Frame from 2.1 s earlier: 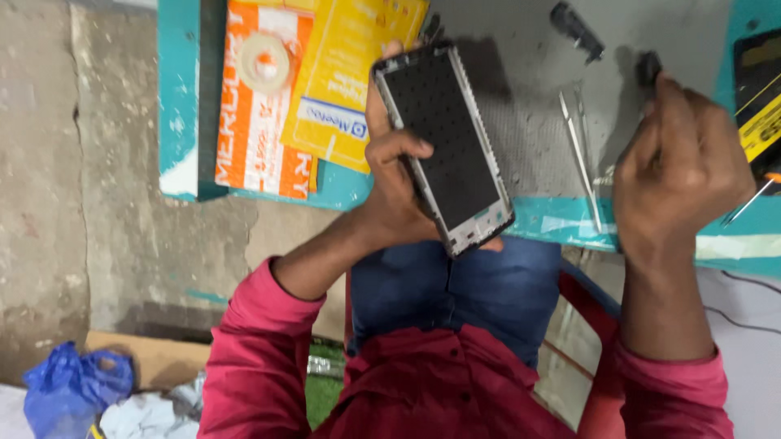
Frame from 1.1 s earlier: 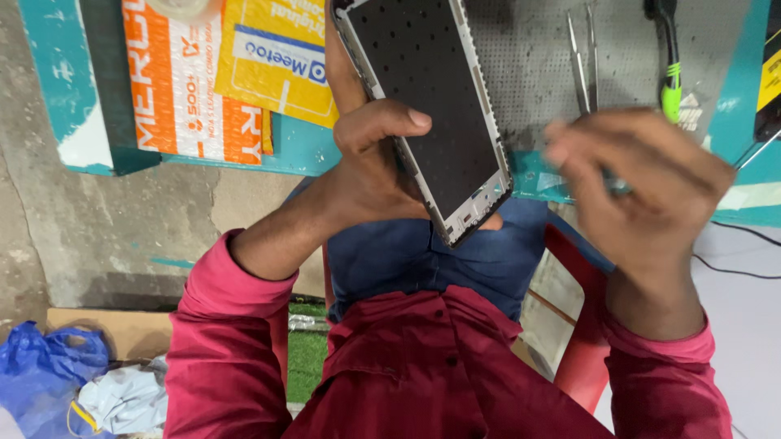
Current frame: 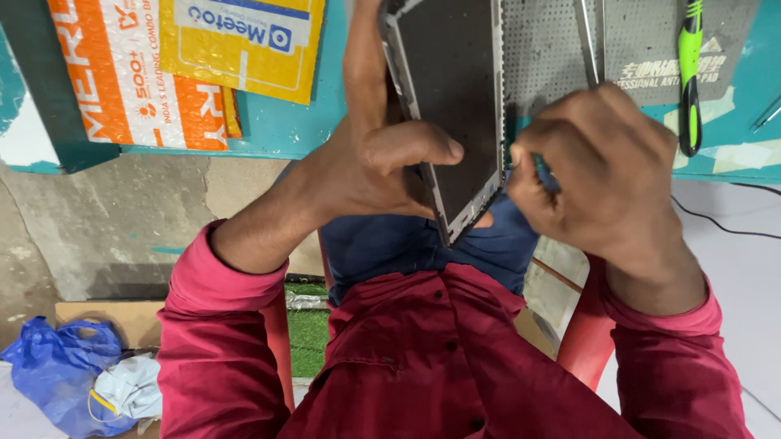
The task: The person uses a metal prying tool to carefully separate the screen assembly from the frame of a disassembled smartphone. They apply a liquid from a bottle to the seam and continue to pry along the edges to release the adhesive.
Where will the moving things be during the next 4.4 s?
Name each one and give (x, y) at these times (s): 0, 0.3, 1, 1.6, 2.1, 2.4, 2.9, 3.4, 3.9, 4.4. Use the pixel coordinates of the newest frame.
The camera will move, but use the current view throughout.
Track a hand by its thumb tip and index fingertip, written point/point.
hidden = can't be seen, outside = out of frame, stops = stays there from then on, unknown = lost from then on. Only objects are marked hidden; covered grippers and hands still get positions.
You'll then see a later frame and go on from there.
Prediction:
disassembled smartphone frame: (449, 104) (436, 110) (436, 124) (449, 125) (444, 127) (446, 124) (449, 126) (446, 125) (485, 87) (490, 60)
metal tweezers: (592, 49) (592, 49) (592, 49) (592, 49) (592, 49) (592, 49) (592, 138) (632, 111) (688, 73) (748, 84)
left hand: (448, 205)/(440, 150) (449, 204)/(422, 124) (464, 219)/(407, 105) (458, 219)/(430, 119) (451, 227)/(426, 121) (462, 226)/(432, 114) (464, 226)/(431, 114) (466, 219)/(430, 114) (503, 183)/(484, 49) (506, 163)/outside
right hand: (521, 141)/(535, 145) (546, 131)/(559, 124) (522, 157)/(536, 136) (519, 170)/(503, 162) (526, 178)/(533, 169) (597, 116)/(634, 86) (633, 113)/(626, 92) (720, 107)/(685, 90) (654, 106)/(633, 75) (601, 121)/(609, 96)

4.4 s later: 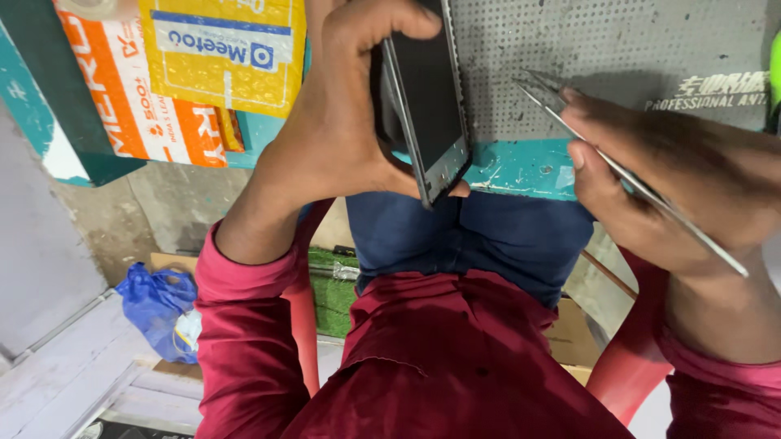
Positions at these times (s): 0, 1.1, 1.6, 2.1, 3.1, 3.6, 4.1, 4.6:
disassembled smartphone frame: (425, 85) (436, 41) (434, 46) (431, 48) (433, 45) (434, 45) (434, 46) (439, 48)
metal tweezers: (628, 174) (643, 197) (650, 192) (657, 196) (657, 215) (659, 217) (628, 220) (628, 223)
left hand: (463, 189)/(415, 27) (431, 149)/outside (429, 147)/outside (432, 148)/outside (441, 147)/outside (441, 142)/outside stops
right hand: (581, 145)/(589, 118) (534, 135)/(538, 123) (536, 136)/(541, 125) (538, 143)/(541, 132) (551, 168)/(562, 139) (560, 170)/(570, 138) (543, 176)/(554, 157) (543, 177)/(554, 160)

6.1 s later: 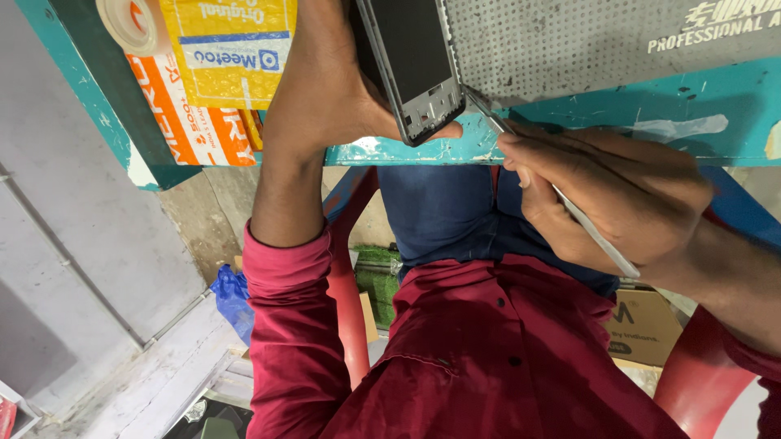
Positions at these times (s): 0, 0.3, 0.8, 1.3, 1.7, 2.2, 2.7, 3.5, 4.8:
metal tweezers: (556, 190) (553, 191) (536, 212) (503, 178) (494, 170) (524, 179) (518, 176) (558, 170) (614, 108)
right hand: (520, 154)/(516, 137) (518, 157)/(510, 133) (505, 150)/(500, 132) (506, 165)/(489, 142) (508, 157)/(488, 134) (515, 145)/(500, 121) (512, 155)/(496, 134) (516, 146)/(498, 108) (547, 103)/(517, 88)

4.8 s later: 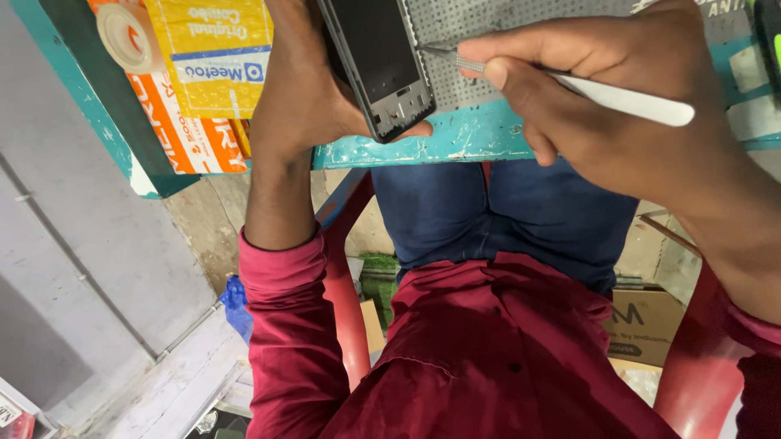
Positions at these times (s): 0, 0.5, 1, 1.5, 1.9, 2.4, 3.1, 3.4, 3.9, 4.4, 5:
disassembled smartphone frame: (373, 44) (372, 47) (379, 48) (380, 45) (381, 48) (387, 48) (391, 28) (394, 22) (394, 21) (397, 22) (397, 29)
metal tweezers: (561, 80) (563, 103) (566, 92) (568, 79) (601, 38) (465, 48) (476, 33) (482, 39) (477, 28) (492, 39) (482, 39)
left hand: (419, 135)/outside (420, 134)/outside (424, 135)/outside (430, 135)/outside (427, 130)/outside (426, 132)/outside (439, 123)/outside (442, 116)/outside stops
right hand: (502, 80)/(475, 69) (501, 88)/(476, 80) (504, 72)/(481, 66) (493, 73)/(491, 50) (505, 62)/(506, 54) (502, 19)/(498, 33) outside/(487, 6) (515, 12)/(504, 32) (520, 13)/(485, 26) (538, 27)/(499, 33) (514, 7)/(492, 24)

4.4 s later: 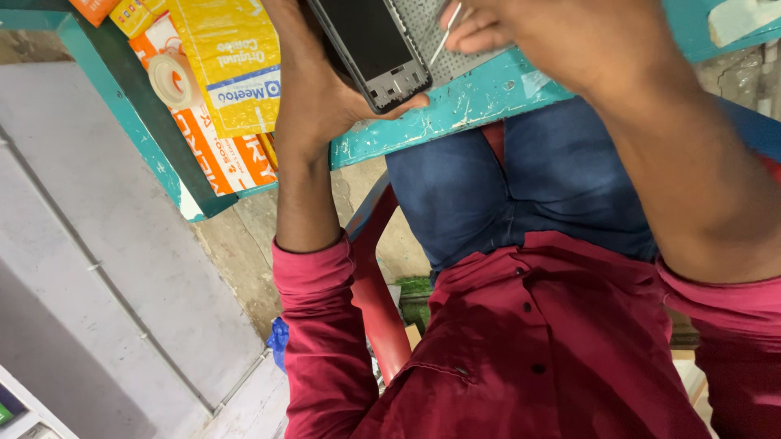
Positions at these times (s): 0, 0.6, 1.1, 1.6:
right hand: (484, 3)/(456, 19) outside/(452, 16) outside/(466, 12) (490, 5)/(465, 24)

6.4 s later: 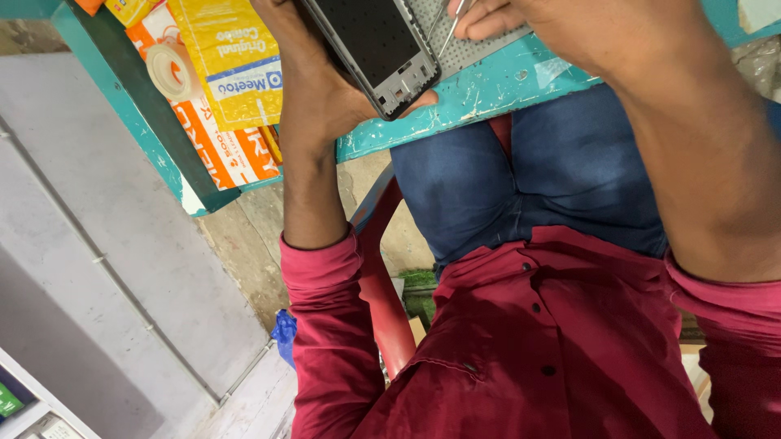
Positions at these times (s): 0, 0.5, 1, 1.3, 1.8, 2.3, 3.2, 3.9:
disassembled smartphone frame: (369, 30) (368, 31) (368, 30) (367, 31) (367, 33) (338, 1) (324, 4) (341, 21)
metal tweezers: hidden hidden hidden (453, 20) (467, 26) outside outside outside
left hand: (429, 98)/outside (423, 101)/outside (425, 100)/outside (426, 98)/outside (429, 102)/outside (430, 101)/outside (420, 118)/outside (428, 121)/outside

